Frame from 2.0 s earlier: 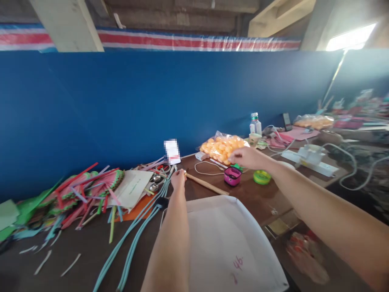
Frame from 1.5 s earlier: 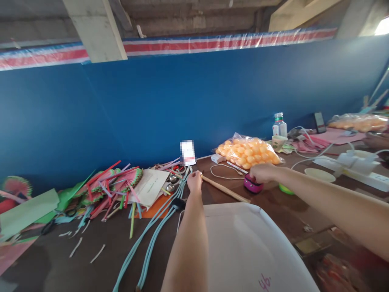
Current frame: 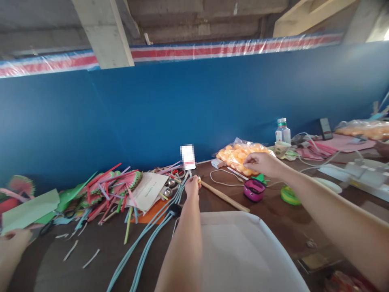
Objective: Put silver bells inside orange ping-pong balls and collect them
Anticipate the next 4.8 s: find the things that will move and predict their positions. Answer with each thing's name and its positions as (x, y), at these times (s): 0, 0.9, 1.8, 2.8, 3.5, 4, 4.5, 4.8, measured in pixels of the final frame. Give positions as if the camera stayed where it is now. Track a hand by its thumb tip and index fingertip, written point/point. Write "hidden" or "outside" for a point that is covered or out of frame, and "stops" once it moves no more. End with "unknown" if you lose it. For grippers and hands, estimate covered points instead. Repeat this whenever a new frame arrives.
orange ping-pong ball: (199, 180) (195, 178) (188, 177) (191, 175) stops
left hand: (197, 175)/(198, 177) (190, 174)/(192, 175) (181, 176)/(191, 175) (185, 171)/(192, 171) (187, 172)/(192, 172) (189, 170)/(192, 171) stops
right hand: (245, 166)/(245, 166) (201, 170)/(203, 170) (199, 172)/(200, 172) stops

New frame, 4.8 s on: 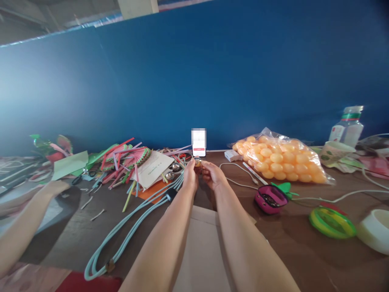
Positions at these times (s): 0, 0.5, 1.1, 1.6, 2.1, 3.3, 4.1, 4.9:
left hand: (194, 157)/(198, 157) (194, 157)/(198, 157) (195, 157)/(197, 156) (194, 157)/(197, 156) (195, 157)/(197, 156) (194, 157)/(197, 157) (195, 157)/(198, 158) (185, 163)/(189, 163)
right hand: (201, 162)/(203, 163) (201, 161)/(204, 162) (201, 162)/(203, 163) (200, 162)/(203, 163) (200, 161)/(203, 163) (200, 161)/(203, 164) (198, 162)/(203, 165) (207, 180)/(211, 173)

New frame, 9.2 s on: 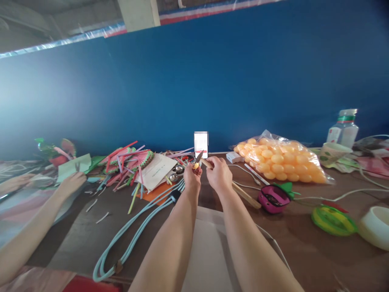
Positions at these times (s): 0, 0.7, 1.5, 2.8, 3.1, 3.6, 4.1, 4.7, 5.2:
orange ping-pong ball: (196, 166) (196, 165) (195, 164) (195, 166) (195, 166) (193, 166) (201, 165) stops
hammer with wooden handle: (227, 180) (227, 178) (226, 177) (227, 182) (227, 182) (234, 196) stops
left hand: (189, 163)/(193, 163) (189, 163)/(192, 163) (189, 162)/(193, 162) (189, 163)/(192, 163) (189, 164)/(192, 164) (188, 164)/(192, 163) (196, 159)/(200, 159) (200, 159)/(203, 156) (200, 158)/(204, 156)
right hand: (211, 166)/(207, 161) (212, 166)/(207, 160) (211, 165)/(207, 159) (210, 167)/(206, 161) (210, 167)/(206, 162) (214, 179)/(212, 174) (209, 162)/(207, 162) stops

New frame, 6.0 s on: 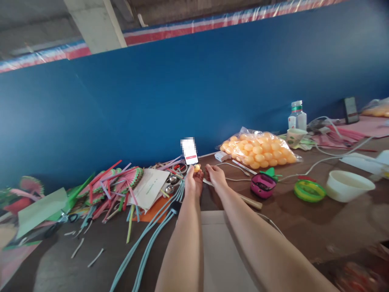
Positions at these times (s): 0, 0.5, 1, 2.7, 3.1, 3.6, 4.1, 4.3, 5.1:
right hand: (205, 164)/(205, 168) (203, 170)/(203, 172) (255, 174)/(257, 175) (264, 176)/(265, 178) (215, 162)/(220, 162) (197, 160)/(201, 163) (199, 161)/(203, 164) (197, 164)/(200, 165) (198, 167)/(200, 167)

